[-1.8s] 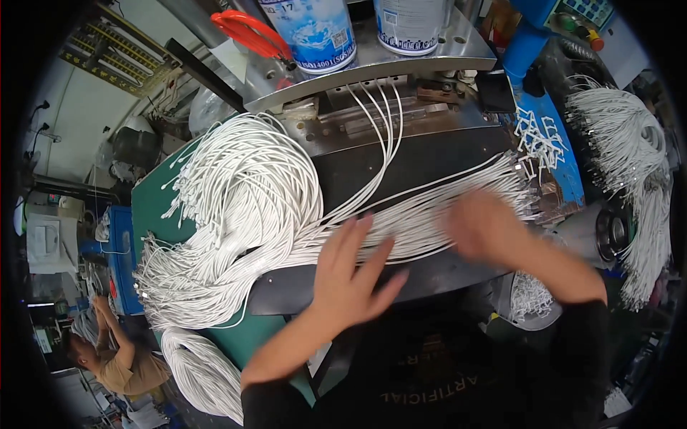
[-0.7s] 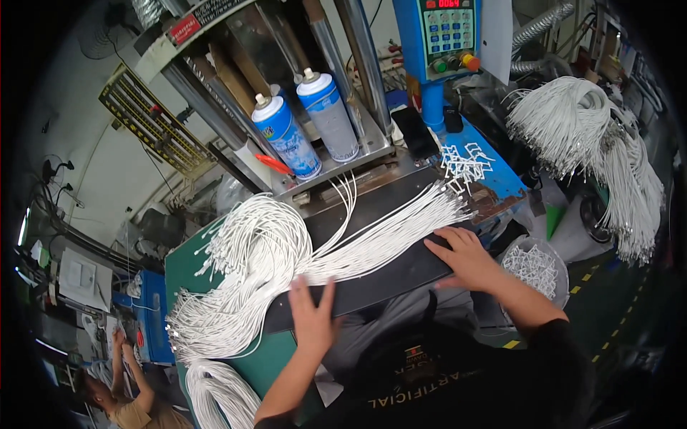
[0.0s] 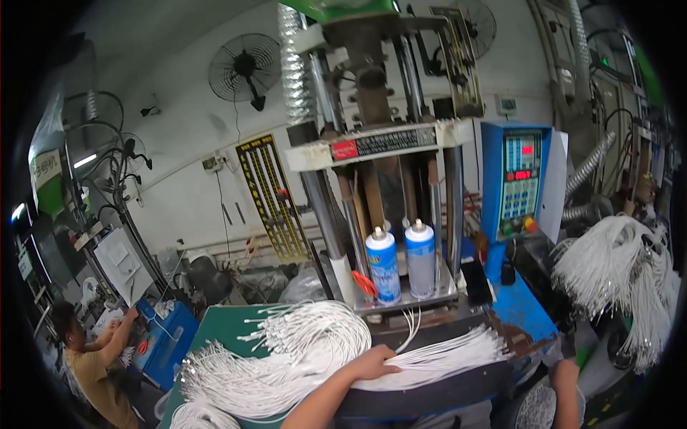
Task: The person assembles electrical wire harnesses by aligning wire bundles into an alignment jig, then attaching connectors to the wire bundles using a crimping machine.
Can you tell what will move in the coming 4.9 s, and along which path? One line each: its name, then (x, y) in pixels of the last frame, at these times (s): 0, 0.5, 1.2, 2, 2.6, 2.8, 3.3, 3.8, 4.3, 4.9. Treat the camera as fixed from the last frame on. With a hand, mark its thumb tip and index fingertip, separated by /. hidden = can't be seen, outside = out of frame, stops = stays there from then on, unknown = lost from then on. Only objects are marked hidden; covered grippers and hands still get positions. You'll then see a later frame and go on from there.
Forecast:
metal jig bar: (415, 316) (415, 316) (415, 316) (415, 316) (409, 319) (429, 327) (418, 321) (424, 321) (426, 324) (419, 328)
small bunch of white cables: hidden (410, 335) (432, 330) (428, 349) (404, 353) (405, 351) (416, 354) stops
left hand: (399, 374)/(397, 362) (389, 351)/(387, 352) (413, 341)/(411, 343) (438, 335)/(444, 334) (410, 329)/(413, 330) (409, 329)/(411, 328) (422, 334)/(424, 334) stops
right hand: (550, 366)/(554, 361) (459, 329)/(456, 324) (433, 347)/(440, 344) (433, 320)/(430, 318) (418, 315)/(418, 307) (427, 323)/(428, 318) (427, 322)/(422, 320) (430, 326)/(425, 325) (429, 331)/(427, 326) (427, 335)/(425, 327)

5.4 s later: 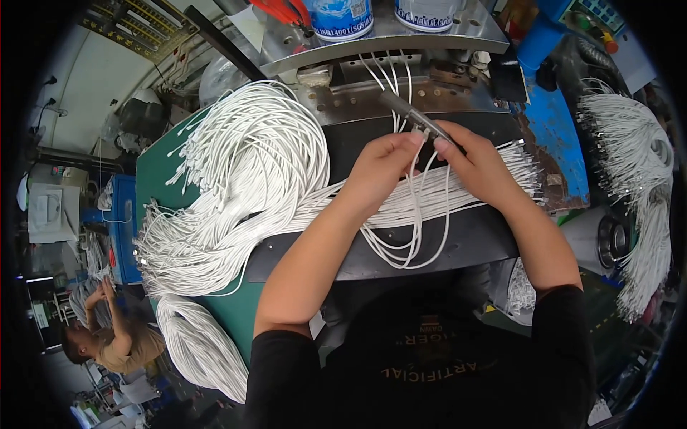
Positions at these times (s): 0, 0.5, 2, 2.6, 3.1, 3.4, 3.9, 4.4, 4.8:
metal jig bar: (419, 118) (441, 139) (465, 150) (428, 85) hidden hidden hidden hidden hidden
small bunch of white cables: (423, 223) (438, 233) (441, 235) (452, 137) (398, 133) (396, 126) (393, 124) (397, 125) (401, 127)
white plastic runner: hidden hidden (440, 83) (555, 135) stops
left hand: (417, 139)/(429, 148) (405, 121)/(412, 120) (359, 153)/(351, 138) (477, 170)/(464, 170) (405, 72)/(393, 78) (385, 59)/(363, 52) (366, 52)/(354, 44) (371, 55)/(357, 44) (379, 54)/(358, 40)
right hand: (437, 149)/(431, 124) (456, 165)/(455, 136) (434, 61)/(428, 56) (473, 105)/(472, 99) (411, 41)/(413, 28) (396, 46)/(400, 32) (382, 41)/(385, 28) (393, 45)/(397, 34) (400, 42)/(404, 26)

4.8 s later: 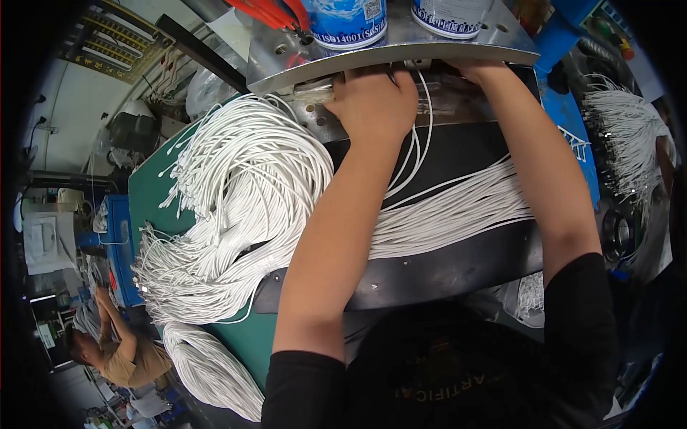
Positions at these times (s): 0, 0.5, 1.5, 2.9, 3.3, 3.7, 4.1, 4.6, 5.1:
metal jig bar: (408, 99) (408, 99) (408, 99) (408, 99) (408, 99) (408, 99) (408, 99) (413, 104) (439, 102)
small bunch of white cables: (416, 148) (410, 101) (411, 142) stops
small bunch of white cables: hidden hidden hidden (445, 204) (452, 185) (481, 199) (477, 299) (447, 269) (447, 274)
left hand: (392, 68)/(364, 51) (430, 98)/(398, 76) (321, 326)/(306, 293) (374, 255)/(379, 243) (407, 230)/(407, 216) (439, 251)/(430, 236) (526, 254)/(528, 257) (464, 179)/(470, 177) (468, 201)/(469, 194)
right hand: (413, 49)/(415, 28) (423, 55)/(427, 40) (516, 302)/(511, 268) (516, 206)/(512, 173) (498, 269)/(507, 252) (509, 223)/(504, 218) (551, 217)/(538, 181) (461, 116)/(462, 93) (512, 157)/(476, 146)

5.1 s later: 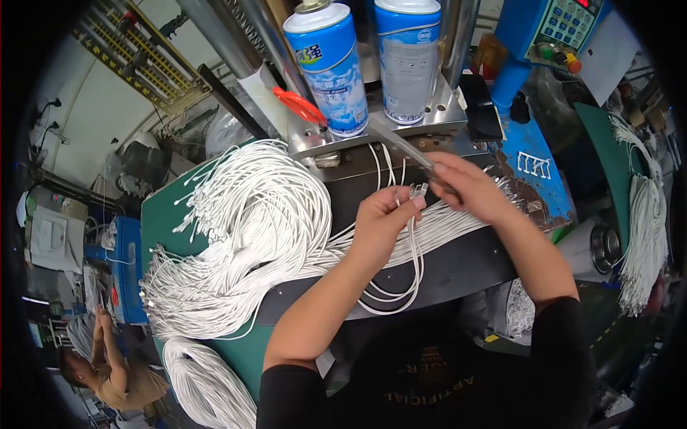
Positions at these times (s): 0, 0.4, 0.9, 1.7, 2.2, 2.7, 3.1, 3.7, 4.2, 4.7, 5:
metal jig bar: hidden hidden hidden hidden hidden hidden hidden (372, 143) (366, 156) stops
metal jig bar: (404, 146) (405, 153) (394, 180) (427, 183) (443, 199) (438, 198) (438, 198) (438, 198) (438, 198) (438, 198) (431, 173)
small bunch of white cables: (389, 172) (389, 172) (389, 172) (389, 172) (382, 195) (380, 190) (386, 188) (319, 188) hidden hidden hidden
small bunch of white cables: (414, 263) (413, 264) (410, 265) (424, 259) (430, 267) (422, 270) (422, 270) (422, 270) (422, 270) (422, 270) (444, 221)
white plastic runner: hidden hidden hidden hidden hidden hidden hidden hidden hidden (496, 130) (513, 150)
left hand: (417, 203)/(418, 199) (412, 197)/(415, 197) (399, 195)/(404, 190) (389, 180)/(386, 175) (386, 170)/(389, 171) (373, 159)/(378, 156) (365, 129)/(370, 126) (266, 189)/(274, 199) (337, 213)/(334, 208) (330, 197)/(327, 192) (454, 241)/(450, 235)
right hand: (440, 171)/(421, 169) (428, 178)/(414, 169) (417, 194)/(410, 175) (440, 205)/(439, 188) (426, 174)/(422, 172) (411, 148)/(413, 142) (404, 92)/(405, 89) (406, 138)/(409, 137) (349, 106)/(348, 105) (496, 150)/(498, 142) (466, 184)/(466, 177)

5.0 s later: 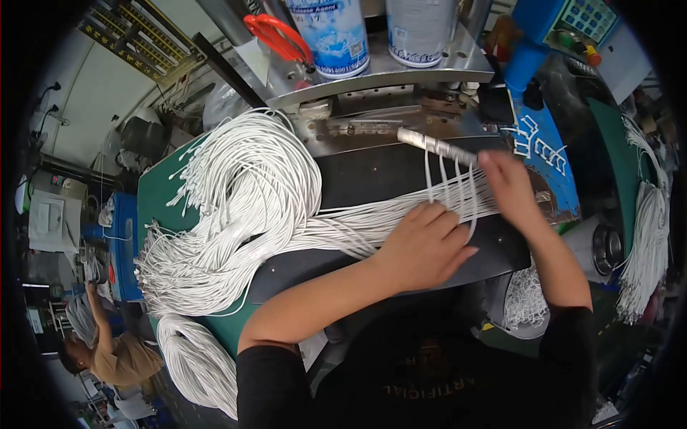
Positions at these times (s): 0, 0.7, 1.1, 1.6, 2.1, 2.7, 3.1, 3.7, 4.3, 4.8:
small bunch of white cables: (451, 201) (401, 158) (402, 149) (401, 133) (398, 152) stops
small bunch of white cables: hidden hidden hidden hidden hidden hidden hidden hidden (391, 187) (430, 190)
left hand: (462, 222)/(458, 215) (389, 95)/(375, 89) (385, 92)/(369, 88) (405, 183)/(398, 153) (332, 282)/(330, 236) (327, 292)/(323, 251) (409, 269)/(405, 242) (322, 250)/(320, 243) (350, 207)/(345, 208) (392, 203)/(382, 203)
right hand: (479, 161)/(478, 154) (399, 74)/(402, 61) (394, 73)/(398, 62) (399, 92)/(405, 82) (498, 261)/(488, 217) (496, 272)/(491, 233) (466, 262)/(473, 258) (360, 257)/(344, 218) (473, 204)/(472, 170) (450, 208)/(444, 200)

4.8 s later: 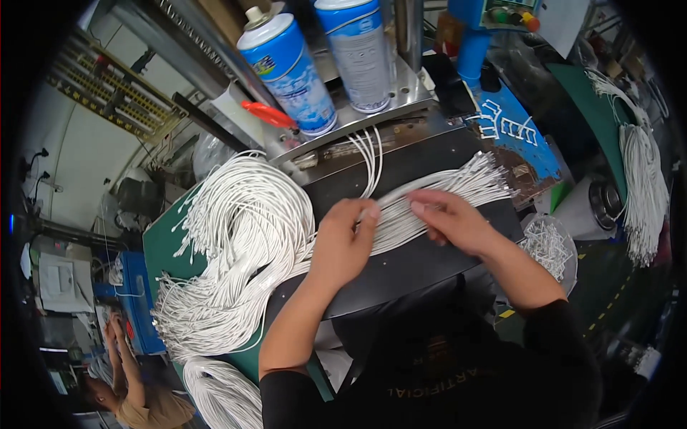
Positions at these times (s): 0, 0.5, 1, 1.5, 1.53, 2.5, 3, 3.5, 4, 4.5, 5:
metal jig bar: (349, 150) (349, 150) (357, 149) (372, 144) (370, 149) (391, 158) (405, 175) (422, 175) stops
small bunch of white cables: (372, 169) (372, 169) (372, 169) (372, 169) (372, 169) (372, 169) (372, 169) (370, 178) (368, 172) (375, 174) (312, 222)
small bunch of white cables: (399, 194) (418, 256) (394, 241) (407, 247) (407, 248) (410, 239) (417, 246) (420, 239) stops
left hand: (368, 212)/(362, 215) (427, 218)/(437, 216) (375, 183)/(380, 180) (394, 187)/(399, 186) (393, 187)/(398, 187) (368, 176)/(380, 178) (367, 179)/(368, 171) (364, 159)/(370, 159) (334, 123)/(339, 118) (342, 128)/(346, 124) (292, 211)/(300, 202)
right hand: (420, 205)/(416, 200) (431, 196)/(418, 175) (373, 150)/(374, 136) (394, 156)/(379, 153) (393, 159)/(379, 154) (398, 182)/(393, 163) (415, 192)/(412, 175) (407, 151)/(404, 147) (366, 72)/(367, 58) (374, 80)/(376, 76) (375, 132)/(379, 119)

